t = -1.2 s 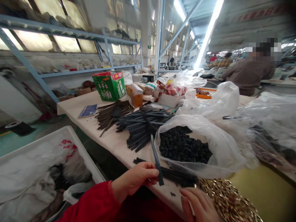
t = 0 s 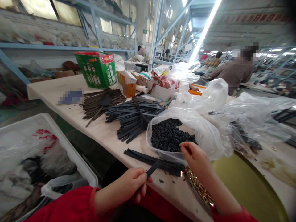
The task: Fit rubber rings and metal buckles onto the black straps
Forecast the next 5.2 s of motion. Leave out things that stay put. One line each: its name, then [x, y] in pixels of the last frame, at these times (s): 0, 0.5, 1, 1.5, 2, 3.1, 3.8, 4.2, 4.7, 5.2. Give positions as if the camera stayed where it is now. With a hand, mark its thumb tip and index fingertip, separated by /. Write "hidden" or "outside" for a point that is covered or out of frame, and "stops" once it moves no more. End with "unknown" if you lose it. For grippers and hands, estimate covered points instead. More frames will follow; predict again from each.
black strap: [149, 173] [145, 178] [153, 185] [156, 196] [154, 194] [154, 192] [166, 197] [167, 189] [170, 192] [159, 189]
black rubber ring: hidden hidden [174, 176] [170, 190] [165, 192] [163, 189] [156, 200] hidden hidden hidden
gold metal buckle: hidden hidden hidden hidden hidden hidden hidden hidden [195, 180] [164, 202]
left hand: [148, 175]/[151, 184] [152, 171]/[156, 174] [154, 184]/[159, 193] [155, 207]/[159, 208] [150, 197]/[151, 207] [150, 196]/[152, 205] [158, 205]/[161, 191] [163, 189]/[159, 195] [167, 195]/[165, 202] [161, 199]/[161, 202]
right hand: [180, 149]/[177, 149] [173, 144]/[173, 145] [175, 170]/[175, 174] [172, 190]/[172, 187] [167, 192]/[167, 192] [166, 189]/[165, 188] [160, 204]/[159, 199] [200, 174]/[200, 174] [194, 183]/[194, 184] [160, 206]/[158, 194]

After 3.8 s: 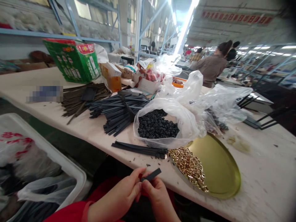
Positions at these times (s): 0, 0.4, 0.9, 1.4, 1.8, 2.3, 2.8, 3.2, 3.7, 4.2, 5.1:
black strap: [150, 176] [151, 170] [153, 171] [142, 170] [142, 174] [140, 172] [143, 173] [142, 175] [142, 181] [141, 188] [147, 184]
gold metal buckle: hidden hidden [175, 158] [146, 179] [146, 180] [146, 182] [146, 179] [145, 183] [151, 177] [146, 183] [141, 185]
left hand: [142, 184]/[146, 172] [147, 170]/[145, 176] [149, 174]/[149, 180] [144, 177]/[144, 180] [142, 181]/[143, 182] [143, 179]/[142, 183] [143, 178]/[141, 182] [142, 182]/[142, 185] [137, 186]/[139, 193] [139, 193]/[140, 204] [142, 187]/[139, 193]
right hand: [144, 182]/[144, 179] [180, 154]/[180, 155] [174, 161]/[174, 162] [142, 182]/[142, 174] [140, 183]/[141, 182] [141, 186]/[139, 190] [142, 184]/[142, 196] [144, 185]/[145, 176] [151, 180]/[151, 173] [146, 182]/[141, 179] [147, 184]/[143, 182]

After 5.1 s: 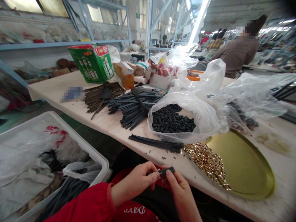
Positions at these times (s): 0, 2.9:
right hand: [165, 172]/[160, 170] [188, 141]/[184, 139]

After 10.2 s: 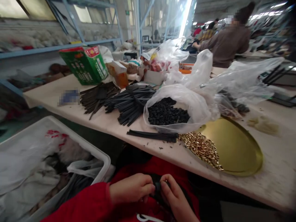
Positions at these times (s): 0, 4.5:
left hand: [155, 188]/[153, 197] [154, 142]/[156, 147]
right hand: [160, 182]/[161, 187] [144, 151]/[142, 156]

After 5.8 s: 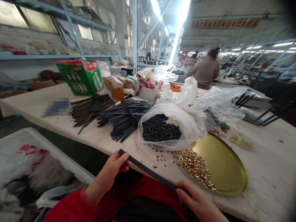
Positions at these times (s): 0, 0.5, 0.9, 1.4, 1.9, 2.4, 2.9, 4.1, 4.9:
black strap: [148, 171] [143, 171] [140, 174] [131, 166] [133, 159] [144, 152] [147, 170] [141, 192] [162, 176]
black rubber ring: hidden hidden hidden hidden hidden [157, 149] [157, 166] [150, 176] [156, 179]
left hand: [130, 155]/[127, 159] [128, 152]/[131, 154] [138, 157]/[142, 157] [139, 155]/[142, 154] [139, 151]/[143, 148] [144, 158]/[149, 154] [144, 174]/[150, 178] [148, 185]/[151, 192] [159, 179]/[159, 179]
right hand: [175, 191]/[176, 197] [156, 198]/[156, 211] unknown

